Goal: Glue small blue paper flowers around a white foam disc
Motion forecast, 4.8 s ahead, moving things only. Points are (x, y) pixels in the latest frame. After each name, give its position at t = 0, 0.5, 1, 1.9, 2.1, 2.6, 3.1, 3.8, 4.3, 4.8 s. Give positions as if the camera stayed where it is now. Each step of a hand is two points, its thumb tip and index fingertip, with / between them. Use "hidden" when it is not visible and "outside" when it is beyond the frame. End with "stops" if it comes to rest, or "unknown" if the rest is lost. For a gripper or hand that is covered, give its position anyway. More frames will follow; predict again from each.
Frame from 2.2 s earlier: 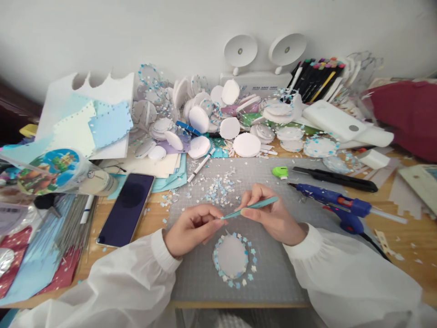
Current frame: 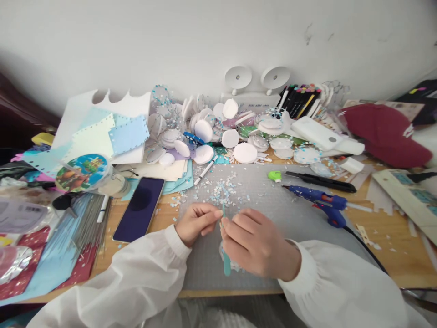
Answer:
teal tweezers: (225, 242) (200, 235) (202, 237) (210, 239) stops
blue hot glue gun: (320, 198) (320, 198) (298, 195) (266, 190) (264, 191) (262, 194) (260, 194) (262, 195) (325, 190) (331, 196)
left hand: (224, 210)/(214, 228) (216, 209)/(209, 221) (220, 216)/(209, 225) (226, 218)/(215, 228) (227, 217)/(215, 228) (229, 218)/(216, 229) (229, 218)/(216, 229) stops

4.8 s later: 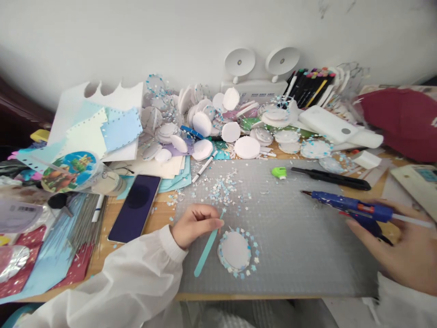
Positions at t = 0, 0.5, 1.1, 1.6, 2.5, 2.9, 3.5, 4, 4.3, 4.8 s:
teal tweezers: (209, 245) (211, 244) (255, 219) (248, 201) (246, 202) (242, 202) (240, 204) (240, 205) (253, 187) (264, 191)
blue hot glue gun: (342, 196) (351, 205) stops
small blue paper flower: (224, 210) hidden hidden (236, 227) stops
left hand: (226, 221)/(216, 233) (220, 214)/(216, 228) (219, 208)/(217, 227) (229, 238)/(217, 247) (231, 235)/(217, 247) (231, 235)/(216, 248) (231, 234)/(219, 249) (230, 234)/(217, 248) stops

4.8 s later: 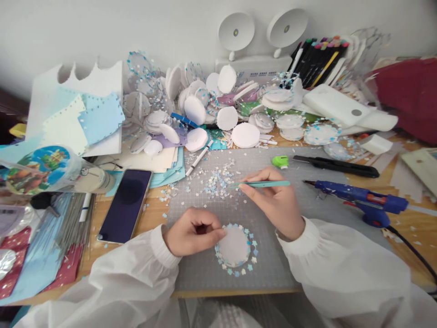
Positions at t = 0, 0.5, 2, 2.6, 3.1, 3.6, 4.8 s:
teal tweezers: (264, 184) (254, 191) (253, 197) (252, 200) (258, 184) (250, 188) (255, 184)
left hand: (227, 232)/(212, 244) (224, 225)/(204, 243) (217, 205)/(223, 208) (218, 207)/(222, 210) (215, 200)/(218, 210) (213, 198)/(214, 198) (211, 197)/(214, 198)
right hand: (242, 185)/(250, 186) (236, 191)/(239, 192) (240, 204)/(250, 199) (238, 208)/(247, 204) (240, 183)/(248, 184) (235, 189)/(239, 189) (239, 186)/(248, 186)

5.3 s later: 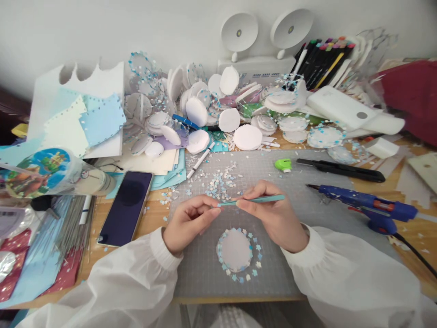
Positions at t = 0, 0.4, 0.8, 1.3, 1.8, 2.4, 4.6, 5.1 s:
teal tweezers: (252, 201) (251, 203) (252, 201) (252, 201) (254, 201) (268, 191) (262, 192) (260, 194)
left hand: (222, 210)/(219, 210) (220, 211)/(220, 213) (220, 209)/(221, 215) (221, 211)/(222, 217) (221, 212)/(223, 220) (149, 200)/(129, 186) (97, 221)/(109, 200) (86, 246)/(106, 223)
right hand: (238, 203)/(248, 202) (237, 206)/(249, 205) (239, 203)/(248, 202) (238, 205)/(248, 204) (242, 202)/(252, 202) (250, 193)/(257, 192) (252, 193)/(262, 193) (252, 192)/(261, 193)

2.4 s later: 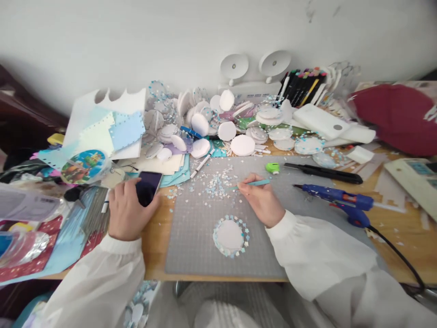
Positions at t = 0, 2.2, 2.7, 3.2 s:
left hand: (159, 193)/(144, 181) (122, 203)/(130, 190) (112, 222)/(126, 208) unknown

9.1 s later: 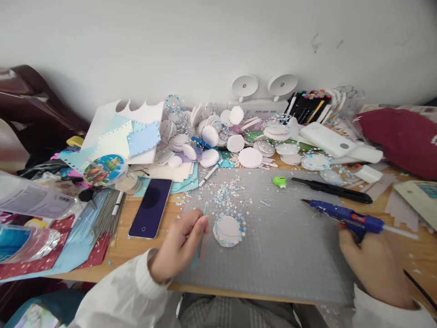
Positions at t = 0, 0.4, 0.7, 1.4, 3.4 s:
teal tweezers: (201, 237) (202, 219) (207, 220) (208, 216) (204, 221)
blue hot glue gun: (348, 217) (326, 180) (257, 188) (256, 190) (320, 212)
left hand: (207, 217)/(206, 237) (216, 197)/(212, 215) (221, 204)/(214, 223) (223, 209)/(212, 225) (210, 195)/(216, 208)
right hand: (341, 226)/(352, 235) (305, 196)/(321, 208) (260, 204)/(268, 214) (258, 205)/(272, 217) unknown

